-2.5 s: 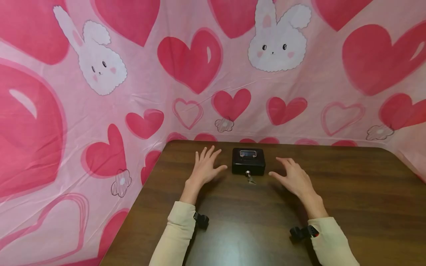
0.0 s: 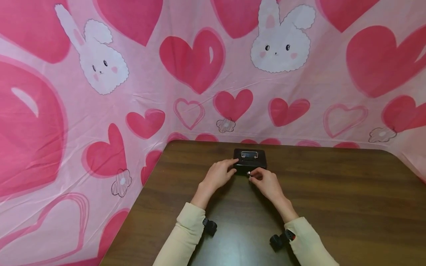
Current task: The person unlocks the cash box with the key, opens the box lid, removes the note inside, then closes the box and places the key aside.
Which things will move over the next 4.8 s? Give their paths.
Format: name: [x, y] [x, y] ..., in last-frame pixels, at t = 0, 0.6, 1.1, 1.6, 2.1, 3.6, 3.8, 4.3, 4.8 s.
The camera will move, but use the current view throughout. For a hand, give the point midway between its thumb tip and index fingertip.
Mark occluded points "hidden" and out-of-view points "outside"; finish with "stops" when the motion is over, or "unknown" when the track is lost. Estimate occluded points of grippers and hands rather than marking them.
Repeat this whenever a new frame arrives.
left hand: [238, 166] [238, 166] [238, 166] [233, 164] [233, 168] [236, 159] [236, 156] [237, 149] [237, 147]
right hand: [251, 178] [252, 178] [257, 175] [271, 167] [270, 170] [269, 163] [269, 158] [268, 151] [268, 146]

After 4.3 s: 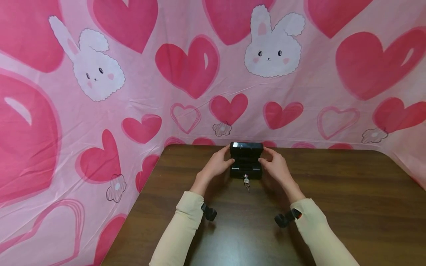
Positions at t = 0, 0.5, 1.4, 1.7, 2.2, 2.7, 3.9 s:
left hand: [232, 152] [232, 150] [233, 151] [230, 155] [229, 164] [229, 168] [232, 170]
right hand: [263, 154] [263, 149] [261, 148] [261, 154] [262, 164] [260, 169] [257, 170]

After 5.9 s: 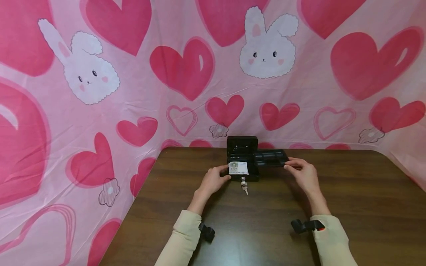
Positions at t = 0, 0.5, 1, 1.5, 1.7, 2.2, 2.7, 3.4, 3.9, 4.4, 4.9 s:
right hand: [287, 166] [291, 166] [288, 169] [285, 168] [285, 168] [281, 165] [269, 163] [254, 166] [249, 168] [246, 170] [244, 171]

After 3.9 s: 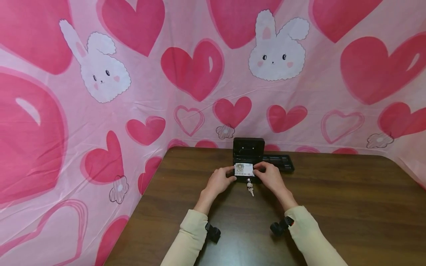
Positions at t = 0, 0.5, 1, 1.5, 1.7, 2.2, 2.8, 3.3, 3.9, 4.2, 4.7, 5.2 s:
white and brown banknote: [244, 169] [244, 169] [243, 169] [243, 166] [246, 165] [253, 162] [262, 161] [272, 161] [279, 168] [281, 171] [279, 177] [279, 179]
right hand: [255, 170] [252, 172] [250, 172] [251, 170] [253, 168] [261, 167] [271, 166] [282, 165] [288, 171] [290, 173] [287, 179] [288, 181]

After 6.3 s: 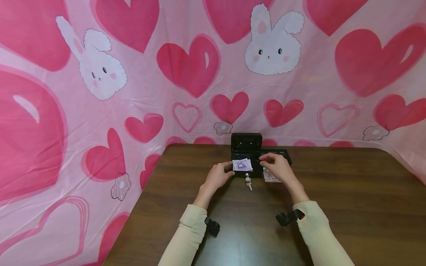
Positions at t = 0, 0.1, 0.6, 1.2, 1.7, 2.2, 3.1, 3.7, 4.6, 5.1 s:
purple banknote: [242, 165] [242, 165] [242, 165] [241, 165] [240, 165] [240, 164] [240, 165] [238, 164] [247, 158] [255, 157]
right hand: [262, 161] [261, 161] [252, 164] [250, 165] [248, 167] [248, 165] [246, 164] [245, 164] [257, 158] [265, 156]

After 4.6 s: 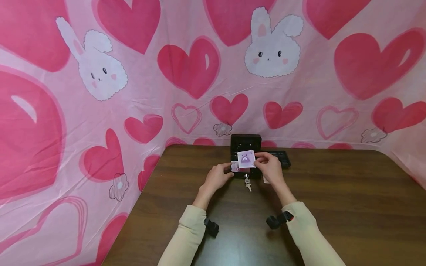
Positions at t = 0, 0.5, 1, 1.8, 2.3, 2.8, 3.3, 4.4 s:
purple banknote: [246, 159] [255, 158] [262, 160] [278, 164] [287, 169] [291, 173] [295, 176] [295, 176]
right hand: [256, 159] [265, 157] [273, 158] [291, 162] [300, 166] [303, 171] [294, 166] [268, 165]

